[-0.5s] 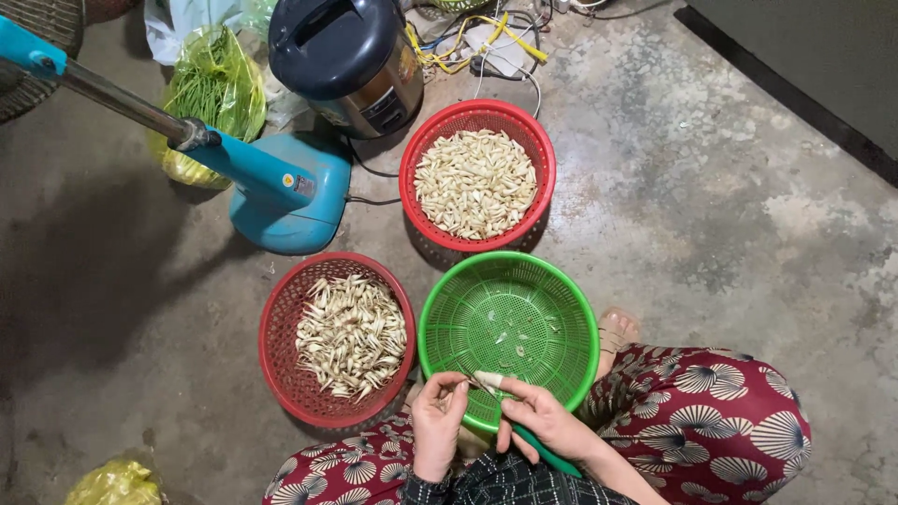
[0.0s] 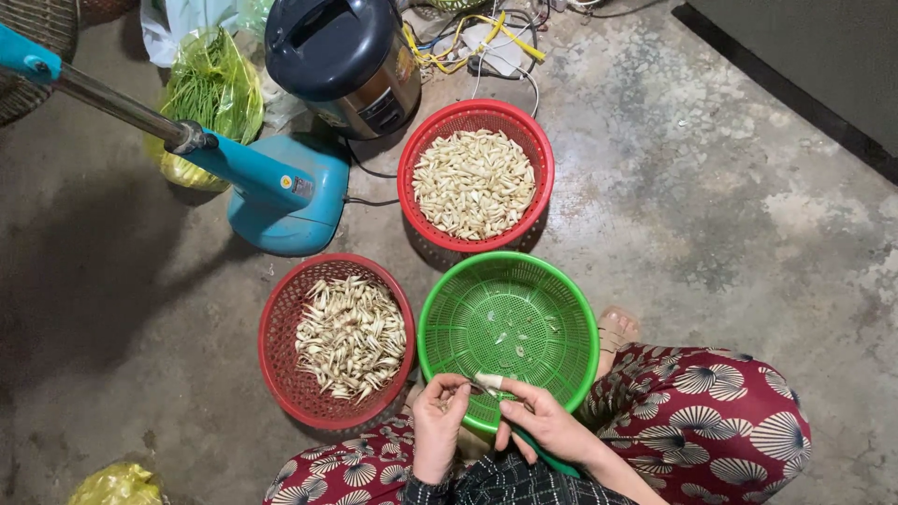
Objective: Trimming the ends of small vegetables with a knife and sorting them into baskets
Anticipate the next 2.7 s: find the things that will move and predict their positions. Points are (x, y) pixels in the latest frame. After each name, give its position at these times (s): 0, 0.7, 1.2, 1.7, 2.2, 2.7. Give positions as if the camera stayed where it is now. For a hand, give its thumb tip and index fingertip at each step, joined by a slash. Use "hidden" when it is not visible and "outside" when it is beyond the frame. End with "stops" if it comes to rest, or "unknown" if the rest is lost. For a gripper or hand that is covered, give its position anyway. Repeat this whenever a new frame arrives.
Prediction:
small white shallot bulb: (474, 386) (468, 381) (462, 385) (481, 375) stops
right hand: (503, 404)/(481, 381) (506, 399)/(485, 366) (503, 410)/(483, 381) (506, 399)/(487, 365) (503, 403)/(492, 354) (498, 411)/(496, 349)

